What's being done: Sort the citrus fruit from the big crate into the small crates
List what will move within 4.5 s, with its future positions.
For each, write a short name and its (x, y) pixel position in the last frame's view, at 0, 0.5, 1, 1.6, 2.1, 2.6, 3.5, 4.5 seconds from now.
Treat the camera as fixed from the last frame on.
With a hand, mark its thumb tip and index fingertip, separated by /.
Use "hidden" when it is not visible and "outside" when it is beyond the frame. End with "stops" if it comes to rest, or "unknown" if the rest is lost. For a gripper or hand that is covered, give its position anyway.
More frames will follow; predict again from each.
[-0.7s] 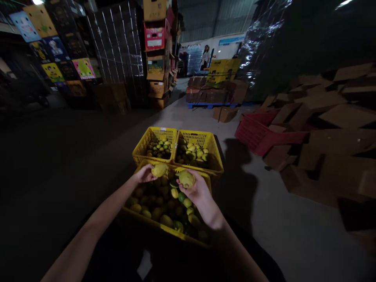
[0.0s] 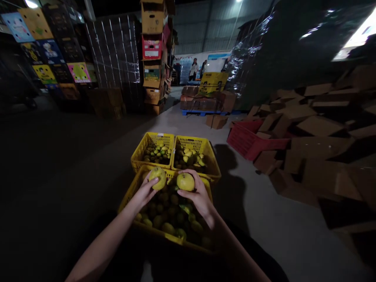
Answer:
large pale yellow lemon: (157, 179) (156, 179) (156, 180) (155, 180) (163, 188) (161, 192) (179, 177) (181, 176)
small yellow-green lemon: (186, 182) (181, 182) (175, 180) (173, 180) (176, 179) (171, 177) (162, 172) (163, 174)
left hand: (159, 178)/(159, 169) (153, 168)/(162, 171) (154, 169)/(159, 168) (150, 168)/(158, 168) (159, 178)/(164, 179) unknown
right hand: (179, 190)/(183, 174) (182, 172)/(176, 178) (179, 176)/(174, 176) (169, 184)/(174, 175) (170, 184)/(169, 173) (158, 202)/(161, 180) (174, 182)/(183, 169) (175, 181)/(185, 168)

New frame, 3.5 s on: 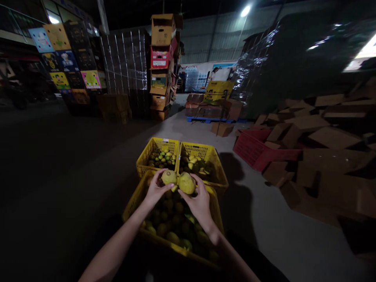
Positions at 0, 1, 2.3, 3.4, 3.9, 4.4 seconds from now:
large pale yellow lemon: (186, 183) (188, 183) (187, 182) (183, 189) (186, 190) (189, 191)
left hand: (174, 186)/(168, 171) (175, 187)/(167, 173) (167, 177)/(166, 172) (173, 186)/(169, 175) (169, 180)/(173, 177) (166, 181)/(171, 172)
right hand: (181, 189)/(190, 176) (182, 188)/(192, 175) (182, 190)/(192, 178) (183, 189)/(181, 182) unknown

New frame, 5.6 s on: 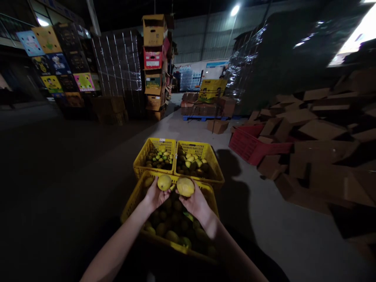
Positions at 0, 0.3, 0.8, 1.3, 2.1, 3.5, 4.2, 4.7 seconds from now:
large pale yellow lemon: (186, 186) (184, 185) (187, 184) (188, 191) (192, 189) (187, 186) (190, 190) (189, 195)
small yellow-green lemon: (164, 183) (167, 181) (164, 181) (161, 187) hidden (162, 180) (160, 183) (157, 187)
left hand: (159, 176)/(170, 180) (164, 174)/(166, 174) (159, 177)/(166, 168) (160, 175)/(164, 177) unknown

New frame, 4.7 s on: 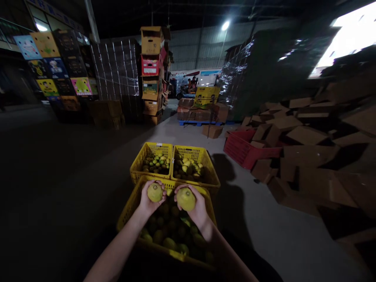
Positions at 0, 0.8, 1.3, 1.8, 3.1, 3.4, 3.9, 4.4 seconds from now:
large pale yellow lemon: (186, 199) (184, 191) (185, 191) (185, 187) (192, 193) (192, 202) (179, 210) (173, 210)
small yellow-green lemon: (154, 192) (156, 182) (160, 182) (163, 180) (154, 186) hidden hidden hidden
left hand: (156, 180)/(159, 184) (152, 177)/(163, 182) (153, 177)/(166, 183) (167, 191)/(159, 175) (152, 178)/(160, 177) (168, 229)/(164, 222) (148, 183)/(150, 184) (152, 188)/(154, 191)
right hand: (187, 186)/(182, 188) (190, 182)/(180, 188) (191, 182)/(183, 188) (178, 193)/(190, 180) (195, 188)/(186, 184) (196, 196)/(188, 190) (184, 200)/(178, 203) (186, 192)/(183, 190)

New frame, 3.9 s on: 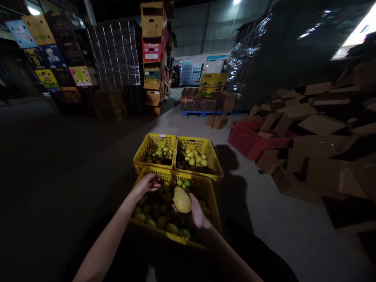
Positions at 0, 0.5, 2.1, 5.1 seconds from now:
left hand: (151, 174)/(153, 175) (155, 179)/(157, 181) (152, 197)/(148, 195) (175, 199)/(172, 191)
right hand: (187, 191)/(181, 193) (189, 183)/(187, 181) unknown

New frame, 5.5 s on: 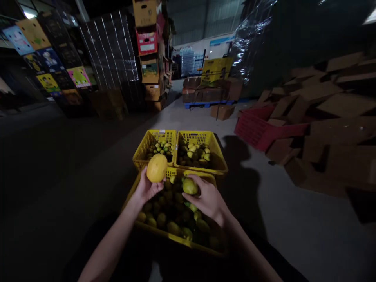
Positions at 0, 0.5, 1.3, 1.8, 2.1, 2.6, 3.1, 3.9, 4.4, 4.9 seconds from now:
large bright yellow lemon: (157, 168) (154, 175) (157, 193) (160, 189) (160, 200) (182, 178) (178, 179) (178, 189) (179, 178) (178, 175)
small green lemon: (190, 186) (176, 181) (181, 190) (163, 176) (163, 181) (151, 172) (160, 176) (162, 183) (160, 178) (161, 175)
left hand: (148, 165)/(163, 170) (146, 172)/(158, 172) (154, 176)/(163, 182) (155, 178)/(160, 179) (160, 178)/(162, 181) (157, 183)/(151, 165) (159, 184)/(157, 170) (163, 179)/(167, 184) (162, 190)/(159, 172) (156, 178)/(158, 172)
right hand: (186, 191)/(186, 178) (173, 192)/(175, 174) (178, 178)/(175, 185) (155, 197)/(161, 175) (153, 213)/(154, 187) (175, 185)/(182, 168) (172, 190)/(184, 169) (176, 178)/(173, 182) (172, 186)/(182, 168) (182, 179)/(183, 171)

